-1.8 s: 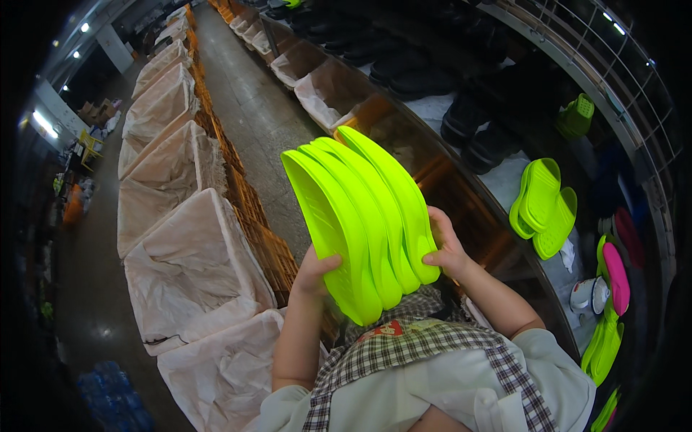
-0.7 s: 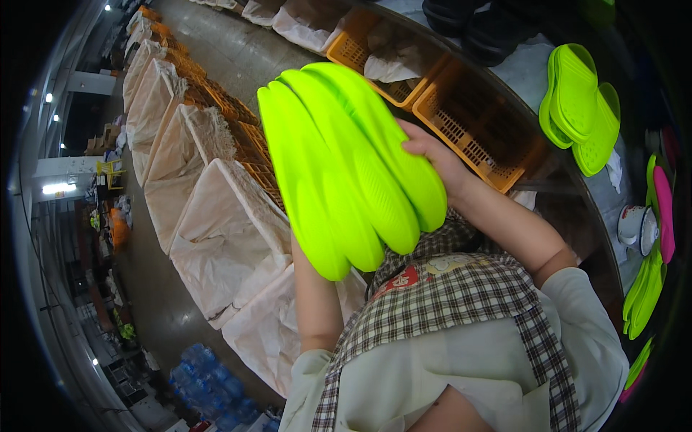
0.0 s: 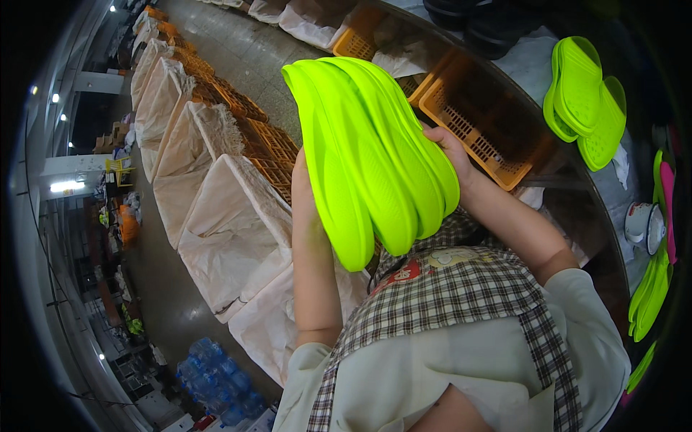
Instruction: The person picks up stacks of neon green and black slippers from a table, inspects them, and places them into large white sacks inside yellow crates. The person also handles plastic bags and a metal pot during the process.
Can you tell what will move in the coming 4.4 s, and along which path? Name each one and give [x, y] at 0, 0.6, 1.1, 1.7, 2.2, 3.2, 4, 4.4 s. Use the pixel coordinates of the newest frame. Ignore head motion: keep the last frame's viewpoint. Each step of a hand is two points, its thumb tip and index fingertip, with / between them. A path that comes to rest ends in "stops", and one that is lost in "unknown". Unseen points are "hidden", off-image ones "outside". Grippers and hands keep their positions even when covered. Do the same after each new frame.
stack of neon green slippers: [370, 157] [351, 161] [345, 167] [357, 143] [377, 144] [401, 198] [338, 303] [321, 322]
neon green slipper: [605, 125] [605, 125] [605, 125] [611, 137] [452, 91] hidden hidden hidden
left hand: [316, 154]/[332, 140] [304, 169]/[313, 148] [354, 164]/[366, 149] [367, 152]/[377, 139] [356, 154]/[368, 135] [342, 216]/[269, 202] [362, 361]/[350, 348] [349, 350]/[327, 355]
right hand: [425, 131]/[392, 126] [439, 134]/[400, 129] [505, 120]/[512, 80] [621, 163]/[618, 161] [492, 150]/[501, 102] [363, 176]/[367, 190] [309, 191]/[314, 195] [372, 188]/[377, 188]

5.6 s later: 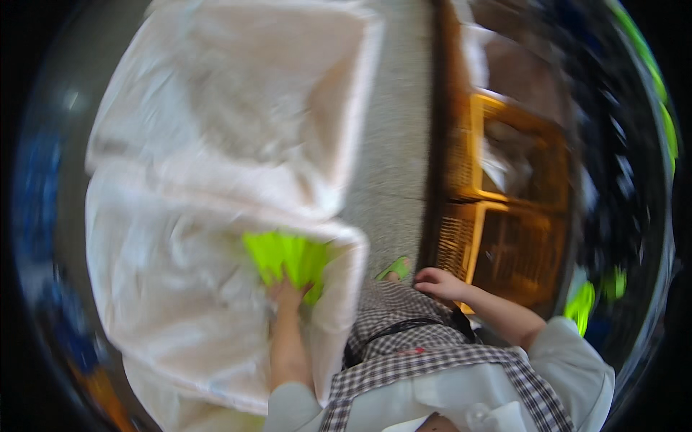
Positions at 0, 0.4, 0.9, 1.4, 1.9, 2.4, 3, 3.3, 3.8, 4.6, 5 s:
stack of neon green slippers: [614, 284] [614, 284] [614, 284] [602, 285] [614, 320] [631, 283] [604, 216] [599, 230] [593, 232] [592, 240] [596, 240]
left hand: [310, 286]/[279, 266] [225, 215]/[188, 217] [514, 208]/[531, 181] [485, 232]/[503, 200] [499, 229]/[521, 202] [597, 291]/[591, 238] [566, 171]/[573, 169] [561, 180]/[571, 186] [556, 181]/[564, 189] [576, 190]/[577, 193] [570, 195]/[569, 193]
right hand: [419, 286]/[418, 281] [551, 280]/[560, 266] [599, 296]/[593, 300] [585, 287]/[591, 288] [585, 352]/[587, 342] [579, 338]/[583, 318] [603, 291]/[609, 245] [614, 291]/[608, 245] [615, 281]/[606, 245] [611, 263]/[600, 241] [611, 279]/[603, 235]

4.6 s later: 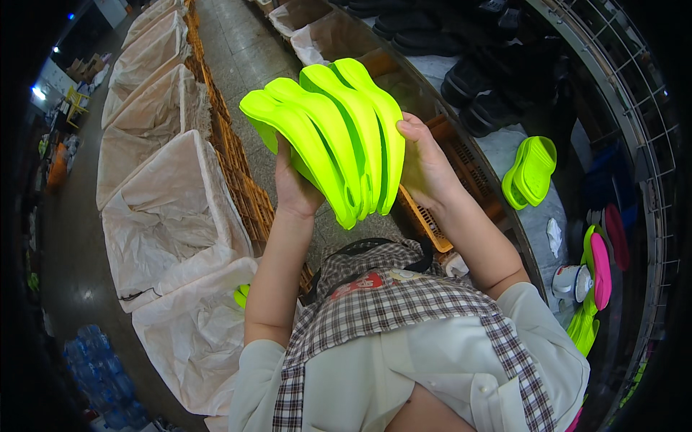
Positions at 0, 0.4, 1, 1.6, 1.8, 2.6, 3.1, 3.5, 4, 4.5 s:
stack of neon green slippers: [335, 138] [333, 136] [320, 138] [329, 138] [333, 140] [362, 153] [410, 159] [415, 161] [391, 149] [446, 156]
left hand: [281, 131]/[318, 116] [284, 138]/[318, 122] [288, 143]/[314, 121] [295, 147]/[313, 120] [299, 152]/[315, 122] [343, 190]/[343, 144] [379, 215]/[383, 161] [387, 215]/[391, 160] [366, 184]/[365, 153] [411, 181]/[412, 151]
right hand: [398, 122]/[384, 116] [403, 137]/[379, 108] [404, 166]/[387, 122] [393, 179]/[394, 122] [393, 183]/[393, 122] [403, 194]/[401, 129] [423, 200]/[421, 147] [425, 200]/[425, 149] [427, 188]/[440, 153] [470, 194]/[501, 172]

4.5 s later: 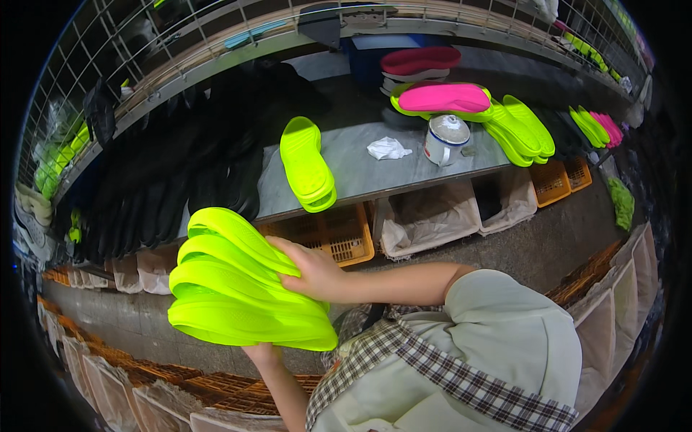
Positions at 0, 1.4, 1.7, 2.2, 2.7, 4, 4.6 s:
stack of neon green slippers: [247, 283] [238, 307] [241, 304] [239, 311] [231, 339] [230, 312] [237, 308]
thin red-handled tool: hidden hidden hidden hidden hidden [521, 63] [537, 51]
left hand: [258, 323]/[240, 302] [233, 321]/[230, 304] [235, 319]/[233, 302] [234, 330]/[232, 310] [233, 358]/[224, 337] [216, 324]/[222, 311] [222, 320]/[229, 304]
right hand: [283, 278]/[273, 236] [443, 84]/[472, 78] [452, 92]/[474, 79] [351, 315]/[358, 314] [361, 321]/[359, 317] [502, 62]/[506, 71] [508, 52]/[508, 63]

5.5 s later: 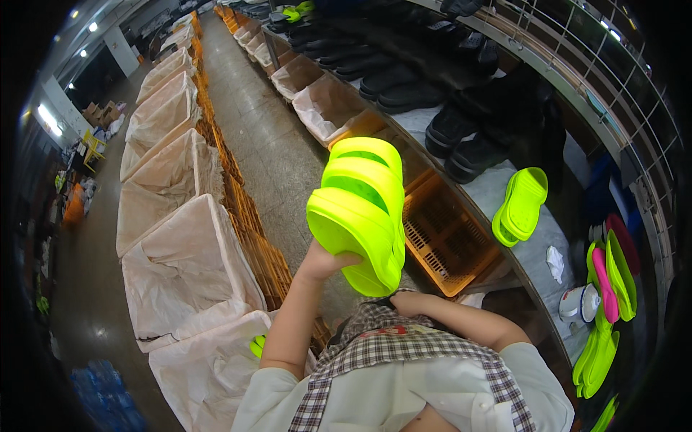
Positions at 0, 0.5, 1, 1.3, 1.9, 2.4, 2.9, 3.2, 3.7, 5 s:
stack of neon green slippers: [359, 214] [385, 249] [347, 220] [334, 217] [333, 225] [344, 229] [352, 241] [352, 232] [363, 234] [272, 394]
nested pair of neon green slippers: [520, 206] [520, 206] [520, 206] [520, 206] [520, 206] [520, 206] [520, 206] [516, 213] [500, 208] hidden
left hand: [363, 258]/[355, 214] [351, 285]/[352, 217] [324, 233]/[330, 214] [305, 230]/[318, 212] [304, 231]/[315, 219] [299, 233]/[318, 217] [343, 232]/[354, 223] [349, 229]/[359, 221] [360, 248]/[336, 234] [289, 393]/[271, 391]
right hand: [397, 310]/[395, 308] [418, 177]/[384, 190] [406, 220]/[385, 205] [384, 237]/[371, 195] [395, 228]/[366, 211] [408, 235]/[380, 215] [446, 229]/[449, 199] [549, 182]/[552, 186] [516, 146]/[511, 141] [315, 367]/[311, 367]

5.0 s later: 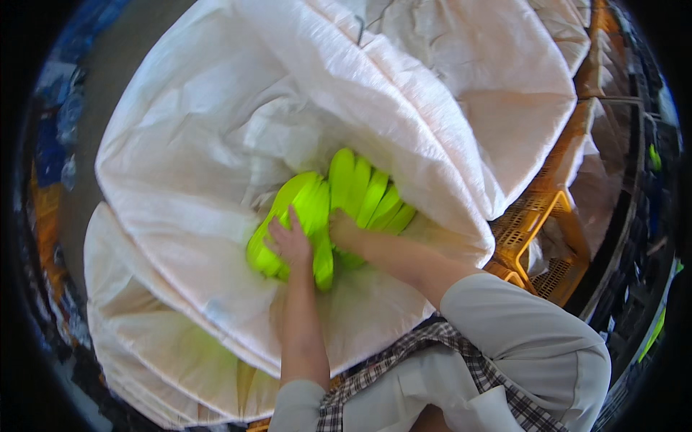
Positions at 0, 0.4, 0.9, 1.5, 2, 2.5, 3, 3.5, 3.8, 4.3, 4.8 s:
stack of neon green slippers: [292, 227] [310, 209] [313, 183] [313, 183] hidden hidden hidden hidden hidden hidden hidden
left hand: [287, 226]/[279, 202] [305, 233]/[280, 212] [311, 232]/[278, 207] [286, 180]/[241, 158] [599, 229]/[618, 207] [563, 315]/[575, 318] [529, 335]/[526, 346] [459, 392]/[454, 396] [388, 430]/[380, 431] outside outside
right hand: [337, 239]/[333, 230] [336, 255]/[334, 247] [403, 272]/[397, 262] [500, 285]/[505, 284] [539, 326]/[541, 318] [522, 349]/[519, 346] [500, 351]/[494, 351] [435, 401]/[432, 400] [347, 423]/[344, 418] outside outside

